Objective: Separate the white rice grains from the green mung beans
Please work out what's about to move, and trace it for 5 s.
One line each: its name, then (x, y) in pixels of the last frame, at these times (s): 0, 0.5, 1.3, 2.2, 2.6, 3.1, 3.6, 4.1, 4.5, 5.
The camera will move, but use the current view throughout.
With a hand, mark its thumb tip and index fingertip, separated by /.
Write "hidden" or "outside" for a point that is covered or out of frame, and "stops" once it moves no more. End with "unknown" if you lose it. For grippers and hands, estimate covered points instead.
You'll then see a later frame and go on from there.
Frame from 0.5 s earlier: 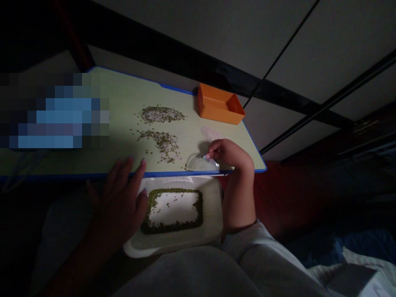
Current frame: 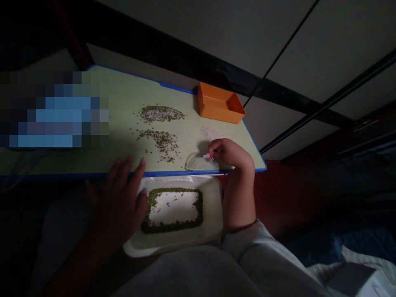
clear plastic scraper: (201, 163) (201, 161) (200, 158) (198, 161) (194, 162) (195, 161) (191, 159) (196, 156) stops
right hand: (205, 157)/(211, 161) (206, 156)/(210, 161) (205, 153)/(211, 159) (203, 155)/(208, 160) (197, 155)/(204, 161) (199, 155)/(206, 162) (194, 155)/(203, 161) (201, 152)/(209, 158) stops

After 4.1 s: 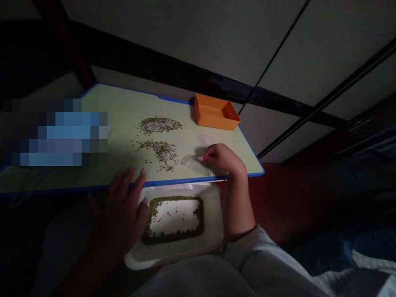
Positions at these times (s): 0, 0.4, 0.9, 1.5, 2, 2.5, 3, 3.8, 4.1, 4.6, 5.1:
clear plastic scraper: (195, 163) (196, 161) (194, 162) (194, 165) (192, 167) (189, 163) (195, 158) (192, 157) (193, 157) (193, 156) (209, 145)
right hand: (200, 159)/(207, 165) (200, 157)/(208, 164) (199, 158)/(206, 164) (198, 159)/(204, 165) (197, 162)/(204, 168) (193, 160)/(200, 166) (199, 155)/(207, 163) (196, 154)/(204, 161) (197, 154)/(204, 161) (198, 152)/(205, 161) (212, 143)/(215, 148)

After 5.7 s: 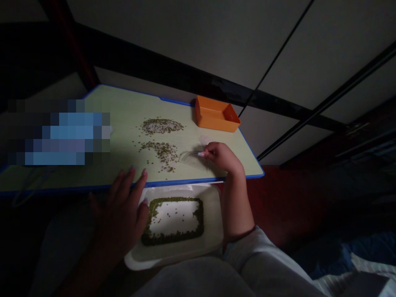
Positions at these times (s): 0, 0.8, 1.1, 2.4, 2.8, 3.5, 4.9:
clear plastic scraper: (193, 158) (185, 159) (186, 162) (177, 169) (177, 168) (181, 169) (177, 170)
right hand: (200, 154)/(206, 161) (190, 153)/(195, 158) (192, 156)/(197, 162) (181, 165)/(193, 169) (183, 163)/(194, 168) (186, 164)/(197, 168) (181, 164)/(193, 169)

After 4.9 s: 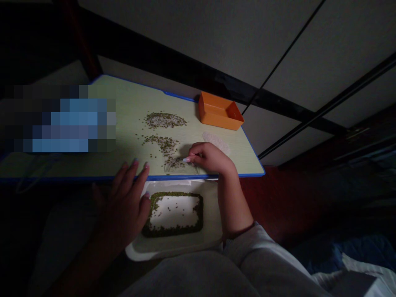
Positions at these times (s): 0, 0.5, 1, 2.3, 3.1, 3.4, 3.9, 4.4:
clear plastic scraper: (179, 165) (180, 166) (188, 162) (198, 147) (190, 157) (187, 163) (200, 160) (203, 154)
right hand: (183, 159)/(195, 164) (184, 160)/(195, 166) (193, 157)/(202, 165) (203, 144)/(206, 151) (194, 153)/(203, 161) (193, 160)/(201, 166) (203, 156)/(210, 163) (210, 151)/(214, 159)

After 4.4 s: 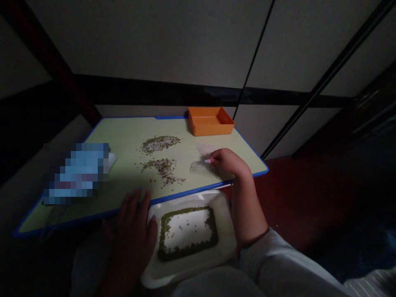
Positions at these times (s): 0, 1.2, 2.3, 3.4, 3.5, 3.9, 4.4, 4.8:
clear plastic scraper: (201, 166) (196, 172) stops
right hand: (207, 161)/(213, 168) (199, 167)/(206, 175) stops

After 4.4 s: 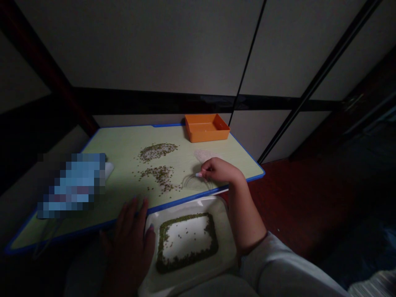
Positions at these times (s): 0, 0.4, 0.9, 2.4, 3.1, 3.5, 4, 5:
clear plastic scraper: (195, 180) (195, 177) (189, 175) (172, 170) (174, 178) (176, 179) (191, 168) (194, 173)
right hand: (197, 175)/(206, 182) (198, 173)/(205, 179) (193, 170)/(200, 177) (174, 167)/(180, 169) (176, 173)/(180, 176) (178, 174)/(182, 178) (196, 161)/(198, 167) (196, 166)/(202, 173)

